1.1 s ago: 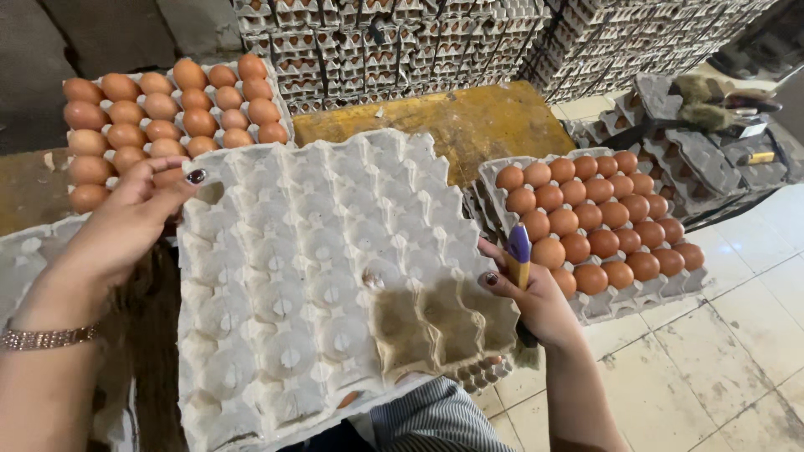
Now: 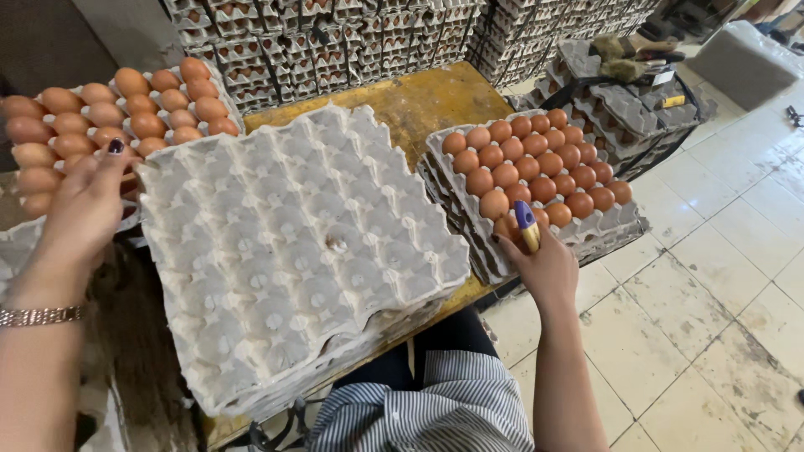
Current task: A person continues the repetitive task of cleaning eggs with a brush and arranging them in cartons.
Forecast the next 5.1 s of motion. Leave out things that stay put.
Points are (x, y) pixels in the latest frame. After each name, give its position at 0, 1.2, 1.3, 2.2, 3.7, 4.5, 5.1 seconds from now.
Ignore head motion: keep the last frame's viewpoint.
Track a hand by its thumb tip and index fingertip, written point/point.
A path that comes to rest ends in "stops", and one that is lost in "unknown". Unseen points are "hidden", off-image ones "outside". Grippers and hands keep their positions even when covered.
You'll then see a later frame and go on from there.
purple-tipped wooden brush: (529, 232) (546, 218) (549, 219) (455, 179) (496, 155) (492, 176) (433, 95)
brown egg: (506, 229) (435, 234) stops
brown egg: (539, 218) (519, 220) (529, 225) (422, 185) (413, 199) stops
brown egg: (480, 181) (480, 181) (480, 181) (480, 181) (480, 181) (477, 178) (396, 121)
left hand: (120, 152)/(148, 171) (147, 154)/(150, 174) (143, 153)/(151, 174) (156, 166)/(159, 169) (155, 166)/(161, 170) (149, 171)/(156, 176) (155, 173)/(161, 175)
right hand: (501, 246)/(527, 242) (504, 215)/(512, 220) (515, 230)/(536, 246) (428, 206)/(441, 179) (463, 176)/(478, 176) (475, 192)/(498, 183) (403, 134)/(411, 121)

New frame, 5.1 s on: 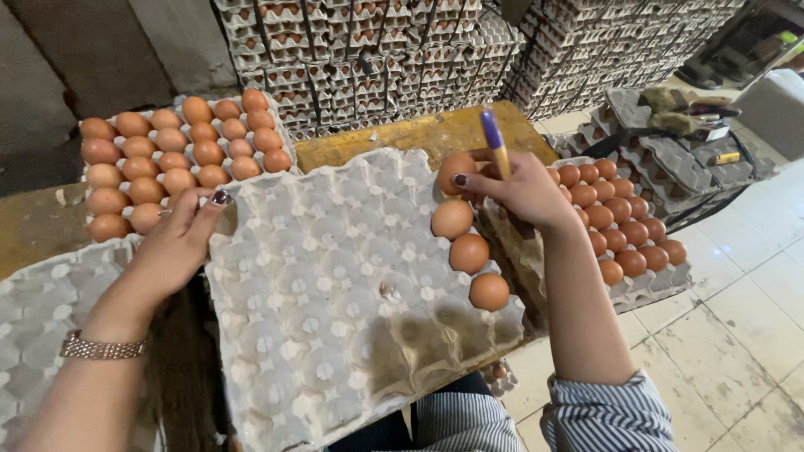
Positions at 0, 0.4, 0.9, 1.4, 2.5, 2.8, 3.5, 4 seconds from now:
purple-tipped wooden brush: (499, 153) (526, 161) (517, 186) (435, 147) (526, 271) (541, 304) (582, 256) (486, 336)
brown egg: (456, 173) (429, 191) stops
brown egg: (511, 209) (511, 209) (510, 204) (412, 165) stops
brown egg: (500, 188) (500, 188) (500, 188) hidden (479, 274) (453, 304) stops
brown egg: (563, 252) (563, 252) (563, 252) (563, 252) (563, 252) (563, 252) (570, 251) (429, 322)
right hand: (465, 189)/(471, 175) (506, 185)/(495, 172) (502, 201)/(514, 204) (422, 170)/(421, 160) (501, 288)/(479, 258) (527, 312)/(503, 262) (562, 257)/(584, 259) (476, 352)/(430, 313)

